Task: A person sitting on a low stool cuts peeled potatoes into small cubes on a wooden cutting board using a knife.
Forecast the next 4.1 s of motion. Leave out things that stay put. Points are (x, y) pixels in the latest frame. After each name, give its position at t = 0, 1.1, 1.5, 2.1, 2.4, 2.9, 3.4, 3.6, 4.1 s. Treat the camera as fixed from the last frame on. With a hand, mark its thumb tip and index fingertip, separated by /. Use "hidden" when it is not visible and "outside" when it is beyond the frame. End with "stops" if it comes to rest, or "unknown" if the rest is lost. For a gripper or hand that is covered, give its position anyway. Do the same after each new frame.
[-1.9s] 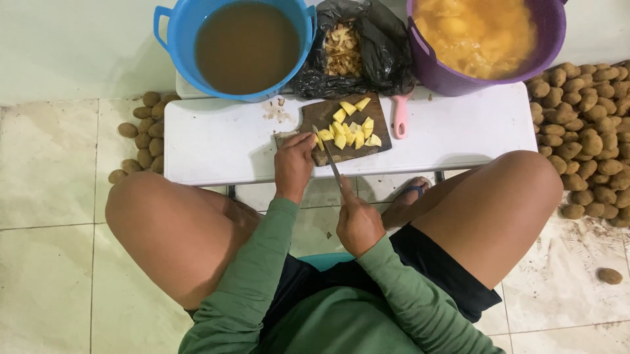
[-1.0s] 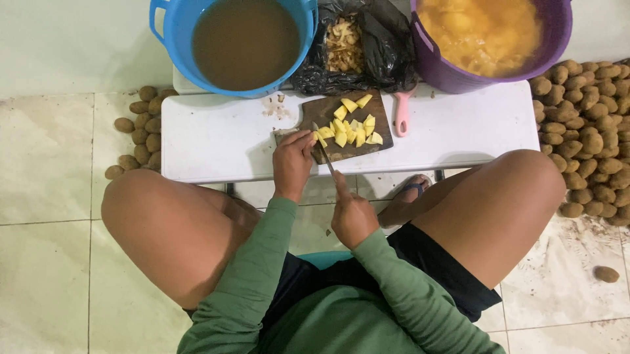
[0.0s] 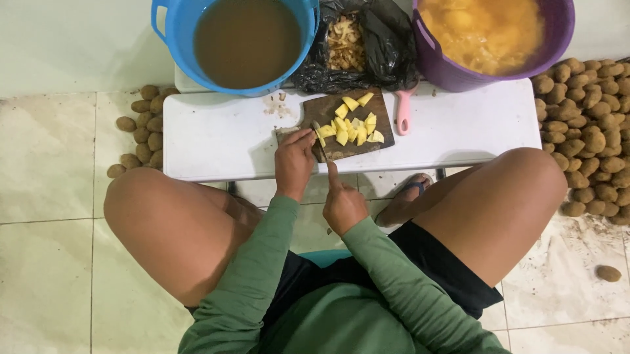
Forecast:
kitchen knife: (325, 155) (326, 156) (328, 163) (327, 161) (324, 157) (334, 168) (336, 152) (343, 151) (351, 162)
left hand: (309, 140)/(311, 131) (309, 140)/(311, 132) (309, 140)/(311, 134) (309, 139)/(310, 135) (309, 141)/(310, 135) (306, 142)/(310, 135) (300, 140)/(302, 132) (308, 132)/(307, 126) (346, 113)/(339, 112)
right hand: (333, 193)/(330, 162) (336, 198)/(333, 165) (341, 205)/(337, 173) (337, 200)/(334, 168) (333, 198)/(331, 165) (351, 211)/(346, 180) (344, 189)/(342, 155) (354, 186)/(352, 153) (362, 185)/(358, 157)

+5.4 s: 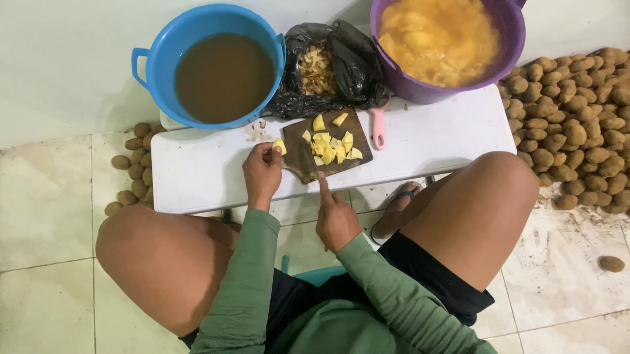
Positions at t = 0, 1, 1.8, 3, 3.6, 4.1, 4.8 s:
peeled potato wedge: (279, 147) (297, 151) (297, 152) stops
left hand: (276, 148)/(274, 148) (290, 153)/(289, 145) (300, 155)/(295, 149) (297, 151)/(300, 145) stops

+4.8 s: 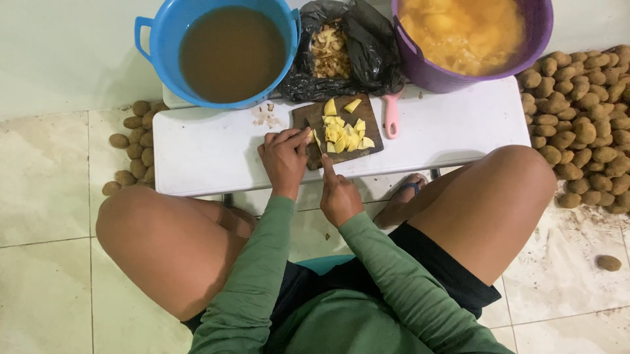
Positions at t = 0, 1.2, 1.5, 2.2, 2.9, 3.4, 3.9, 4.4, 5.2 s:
right hand: (328, 182)/(325, 155) (333, 187)/(330, 158) (330, 188)/(329, 158) (332, 196)/(330, 166) (332, 192)/(329, 163) (330, 190)/(328, 162) (331, 193)/(327, 165) (337, 195)/(333, 166) (327, 195)/(327, 165)

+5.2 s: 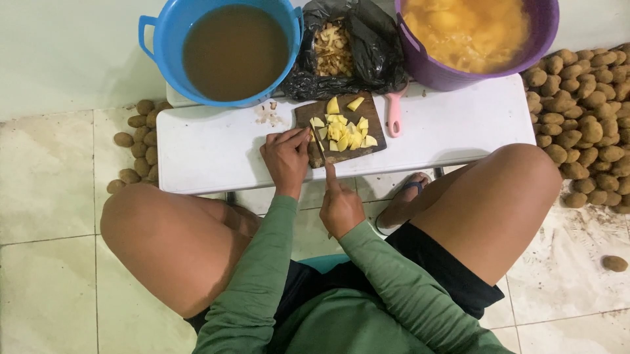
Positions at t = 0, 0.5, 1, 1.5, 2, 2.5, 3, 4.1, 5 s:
kitchen knife: (321, 151) (324, 154) (322, 152) (321, 151) (331, 149) (352, 165) (326, 156) (323, 147) (324, 155)
peeled potato wedge: (310, 136) (311, 135) (309, 136) (309, 137) (312, 137) (322, 129) (311, 136) stops
left hand: (307, 134)/(308, 130) (309, 134)/(309, 128) (309, 135)/(308, 129) (309, 136)/(309, 131) (320, 134)/(313, 124) (336, 128)/(327, 116) (310, 137)/(307, 132) stops
right hand: (330, 193)/(329, 163) (335, 192)/(334, 163) (333, 187)/(330, 157) (331, 184)/(328, 155) (339, 185)/(337, 154) (368, 203)/(359, 177) (337, 191)/(334, 160) (335, 184)/(331, 155) (335, 193)/(333, 161)

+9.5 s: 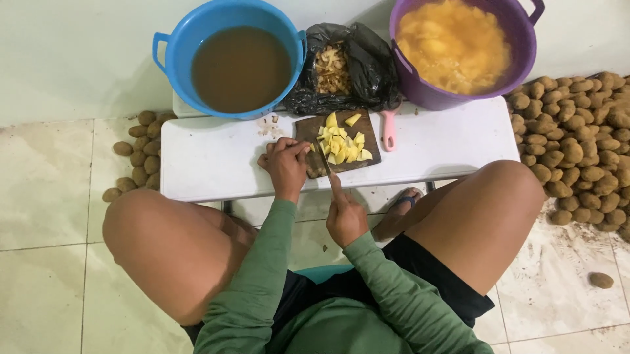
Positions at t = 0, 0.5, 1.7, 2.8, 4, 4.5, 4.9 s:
kitchen knife: (326, 165) (320, 164) (327, 166) (375, 169) (333, 155) stops
peeled potato wedge: (331, 120) (331, 120) (331, 120) (335, 115) (307, 148) (305, 144) (306, 143)
left hand: (307, 148)/(307, 148) (305, 147)/(305, 147) (321, 151)/(301, 135) (333, 121)/(332, 128) (308, 155)/(306, 144) (307, 151)/(304, 139) (315, 155)/(306, 136)
right hand: (337, 202)/(334, 175) (330, 199)/(327, 170) (336, 198)/(330, 170) (382, 194)/(388, 174) (338, 183)/(338, 157) (339, 189)/(336, 162) (339, 192)/(336, 166)

